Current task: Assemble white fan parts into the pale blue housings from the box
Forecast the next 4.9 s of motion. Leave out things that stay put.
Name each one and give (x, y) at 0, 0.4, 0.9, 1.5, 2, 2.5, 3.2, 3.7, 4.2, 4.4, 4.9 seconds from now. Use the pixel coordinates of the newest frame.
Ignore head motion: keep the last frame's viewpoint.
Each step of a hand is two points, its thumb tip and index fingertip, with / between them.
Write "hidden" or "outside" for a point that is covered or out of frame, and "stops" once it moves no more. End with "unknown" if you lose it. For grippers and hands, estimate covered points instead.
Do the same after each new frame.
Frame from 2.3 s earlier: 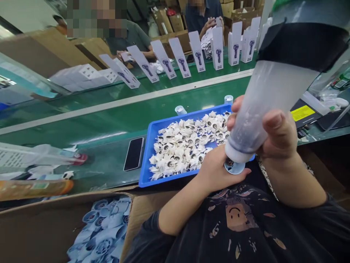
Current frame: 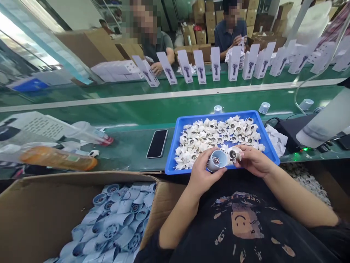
pale blue fan housing: (218, 160) (226, 166) (229, 166) (227, 166) (227, 171) (211, 179) (236, 184) (237, 184) (242, 190) stops
white fan impeller: (235, 154) (237, 161) (243, 157) (246, 171) (251, 173) (253, 172) (255, 170) (255, 171) (257, 166) (254, 167) (258, 160)
left hand: (223, 166)/(217, 150) (235, 174)/(232, 154) (236, 175)/(231, 153) (229, 173)/(240, 164) (228, 175)/(233, 162) (205, 193)/(212, 145) (238, 189)/(246, 170) (237, 187)/(244, 170) (246, 197)/(250, 170) (247, 197)/(246, 165) (249, 197)/(249, 172)
right hand: (235, 152)/(231, 155) (238, 167)/(235, 159) (246, 158)/(239, 155) (245, 171)/(245, 169) (251, 171)/(249, 171) (255, 168)/(252, 171) (256, 169)/(252, 170) (255, 169)/(252, 170) (261, 166)/(255, 165) (259, 167)/(253, 163) (260, 161)/(256, 161)

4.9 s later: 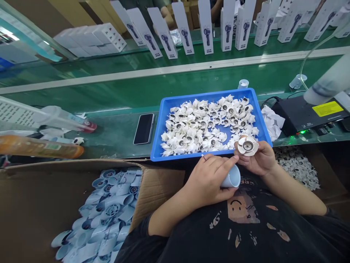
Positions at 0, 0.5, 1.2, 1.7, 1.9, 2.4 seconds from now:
pale blue fan housing: (231, 177) (230, 172) (197, 149) stops
white fan impeller: (248, 146) (246, 147) (318, 124) (321, 114) (321, 114) hidden
left hand: (236, 183)/(238, 158) (230, 178)/(231, 154) (200, 152)/(191, 134) (207, 155)/(196, 132) (209, 156)/(197, 132) (211, 155)/(206, 137)
right hand: (251, 147)/(247, 147) (246, 146)/(240, 146) (311, 121)/(315, 123) (277, 135)/(274, 132) (252, 132)/(249, 134) (248, 131)/(246, 132)

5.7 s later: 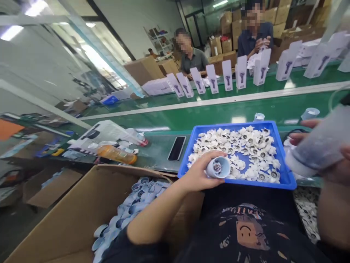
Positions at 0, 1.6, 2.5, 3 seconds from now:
translucent dispenser bottle with green lid: (323, 142) outside stops
pale blue fan housing: (218, 168) (221, 166) (221, 168) (239, 181)
white fan impeller: hidden hidden (245, 156) (244, 178)
left hand: (220, 182)/(221, 156) (225, 175)/(225, 158) (225, 178)/(225, 159) (245, 183)/(245, 173)
right hand: (336, 147)/(296, 129) (252, 162)/(250, 153) (242, 155)/(240, 151) (243, 182)/(239, 179)

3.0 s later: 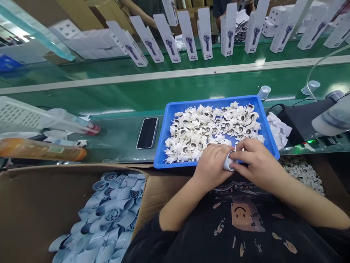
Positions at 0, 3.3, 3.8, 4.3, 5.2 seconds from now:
translucent dispenser bottle with green lid: (334, 118) outside outside outside outside
pale blue fan housing: (229, 161) (249, 90) stops
pale blue fan housing: hidden hidden (248, 162) (280, 169) (205, 143)
right hand: (232, 161)/(228, 159) (324, 104)/outside outside/(338, 99) outside/(327, 86) (245, 136)/(239, 127)

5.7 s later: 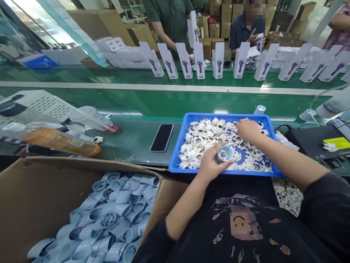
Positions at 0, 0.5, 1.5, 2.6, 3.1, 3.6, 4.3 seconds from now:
translucent dispenser bottle with green lid: (336, 104) (336, 104) (336, 104) (336, 104) (336, 104) outside outside
pale blue fan housing: (224, 154) (232, 168) (246, 160) (256, 112) stops
pale blue fan housing: hidden hidden hidden hidden hidden (214, 168) (281, 186)
white fan impeller: hidden (247, 159) (236, 161) hidden hidden hidden hidden
left hand: (232, 161)/(227, 144) (240, 177)/(233, 155) (245, 169)/(240, 152) unknown
right hand: (234, 131)/(236, 127) (251, 159)/(243, 156) (266, 182)/(261, 187) (283, 184)/(280, 183) (291, 177)/(287, 175) (341, 122)/outside unknown

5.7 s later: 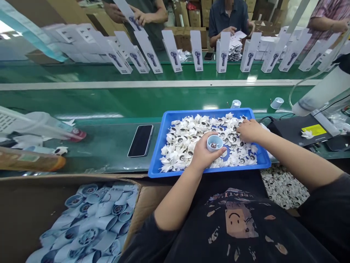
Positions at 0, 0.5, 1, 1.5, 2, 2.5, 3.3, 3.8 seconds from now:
pale blue fan housing: (214, 144) (209, 142) (206, 142) (228, 154) (227, 158) (211, 101) (234, 156) (239, 155)
white fan impeller: hidden hidden hidden (242, 149) (227, 157) (211, 100) (233, 155) (239, 154)
left hand: (225, 148)/(217, 135) (221, 147)/(213, 132) (219, 147)/(205, 129) (236, 162)/(231, 143) (232, 164)/(234, 145) (213, 105)/(212, 93) (239, 168)/(245, 140) (241, 167)/(244, 142)
right hand: (237, 136)/(240, 133) (228, 150)/(228, 147) unknown

